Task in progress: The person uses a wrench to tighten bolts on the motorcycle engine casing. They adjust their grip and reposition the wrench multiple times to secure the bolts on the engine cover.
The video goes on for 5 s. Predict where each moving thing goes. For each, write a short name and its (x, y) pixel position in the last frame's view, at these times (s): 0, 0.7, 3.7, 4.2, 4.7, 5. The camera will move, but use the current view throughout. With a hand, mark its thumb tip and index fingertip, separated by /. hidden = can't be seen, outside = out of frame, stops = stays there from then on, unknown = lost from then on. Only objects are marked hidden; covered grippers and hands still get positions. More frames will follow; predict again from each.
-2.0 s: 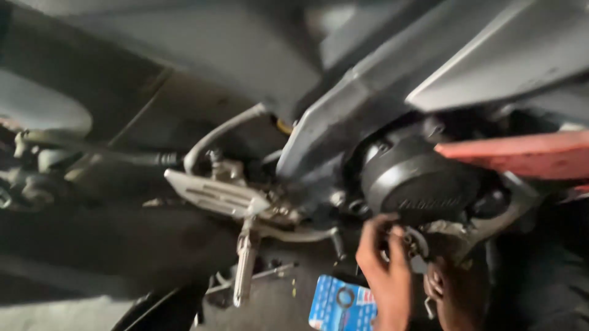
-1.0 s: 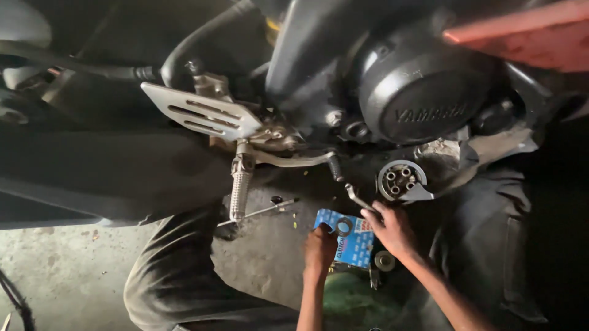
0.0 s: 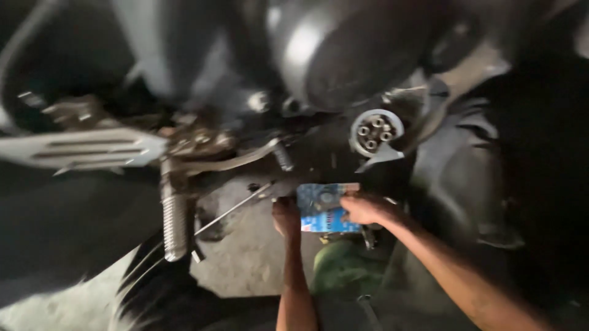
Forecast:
metal offset ring wrench: (339, 204) hidden hidden hidden hidden (280, 250)
left hand: (291, 199)/(289, 198) (340, 163)/(326, 157) (152, 81)/(128, 67) (52, 100)/(38, 106) (153, 178)/(184, 210) (97, 274)/(127, 254)
right hand: (343, 218)/(348, 208) (357, 239)/(354, 236) unknown

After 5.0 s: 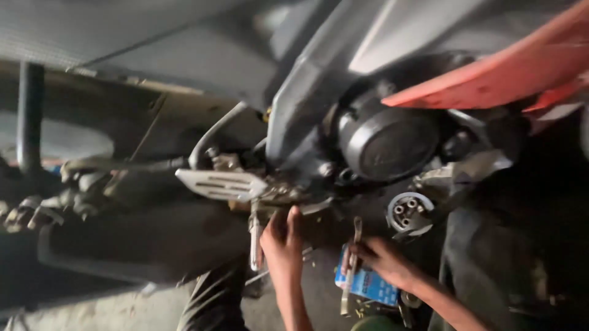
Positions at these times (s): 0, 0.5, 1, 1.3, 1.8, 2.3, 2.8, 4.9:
metal offset ring wrench: (352, 267) (344, 191) (335, 185) (328, 183) (325, 179) (322, 138) (426, 105) hidden
left hand: (300, 210)/(301, 213) (314, 226)/(320, 228) (308, 222)/(309, 211) (300, 222)/(295, 204) (296, 224)/(289, 207) (299, 160)/(264, 123) (369, 125)/(381, 93) (320, 238)/(293, 233)
right hand: (355, 254)/(355, 262) (367, 165)/(346, 168) (361, 156)/(343, 161) (360, 153)/(340, 153) (363, 156)/(342, 147) (355, 174)/(359, 168) (476, 82)/(461, 63) (300, 236)/(285, 229)

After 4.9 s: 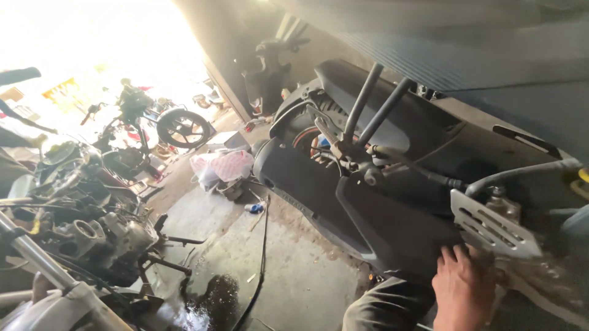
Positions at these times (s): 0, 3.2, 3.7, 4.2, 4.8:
left hand: (493, 273)/(462, 251) (513, 285)/(490, 252) (507, 277)/(488, 251) (488, 260)/(471, 247) (488, 267)/(471, 245)

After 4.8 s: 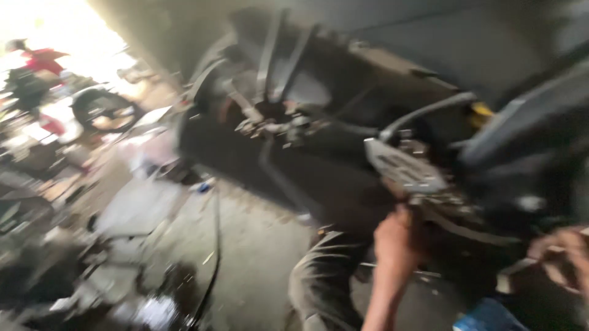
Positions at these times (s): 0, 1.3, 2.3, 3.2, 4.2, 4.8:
metal offset ring wrench: (526, 267) (510, 199) (556, 129) (515, 205) hidden (522, 205)
left hand: (419, 230)/(404, 211) (399, 224)/(387, 216) (398, 224)/(388, 217) (405, 224)/(390, 209) (404, 223)/(392, 214) (406, 222)/(393, 208)
right hand: (548, 252)/(537, 263) (522, 183)/(505, 193) (569, 139)/(568, 129) (537, 185)/(521, 198) (556, 154)/(554, 145) (544, 189)/(518, 199)

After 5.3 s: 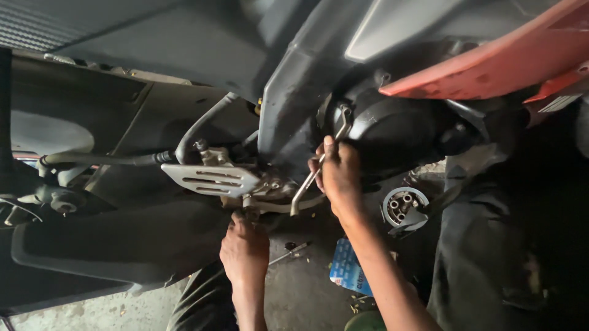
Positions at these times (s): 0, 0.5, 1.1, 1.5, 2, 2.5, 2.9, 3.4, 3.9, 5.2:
metal offset ring wrench: (320, 163) (347, 77) (327, 157) (320, 161) (314, 133) (329, 156) (330, 159) (329, 159) (320, 107) (330, 160)
right hand: (328, 135)/(318, 154) (362, 96)/(365, 79) (324, 138)/(320, 151) (326, 135)/(319, 153) (362, 110)/(347, 113) (329, 137)/(323, 154) (329, 137)/(326, 156) (329, 135)/(324, 153) (356, 95)/(354, 90) (332, 131)/(325, 153)

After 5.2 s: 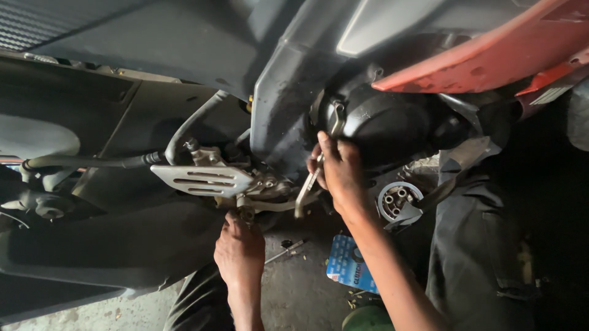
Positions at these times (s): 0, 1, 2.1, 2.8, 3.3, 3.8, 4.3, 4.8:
metal offset ring wrench: (319, 161) (323, 160) (291, 153) (322, 162) (321, 165) (318, 165) (302, 157) (321, 158)
right hand: (320, 132)/(315, 154) (326, 136)/(322, 159) (335, 125)/(321, 139) (338, 130)/(319, 156) (334, 134)/(317, 161) (328, 140)/(314, 158) (327, 131)/(327, 137) (328, 136)/(320, 158)

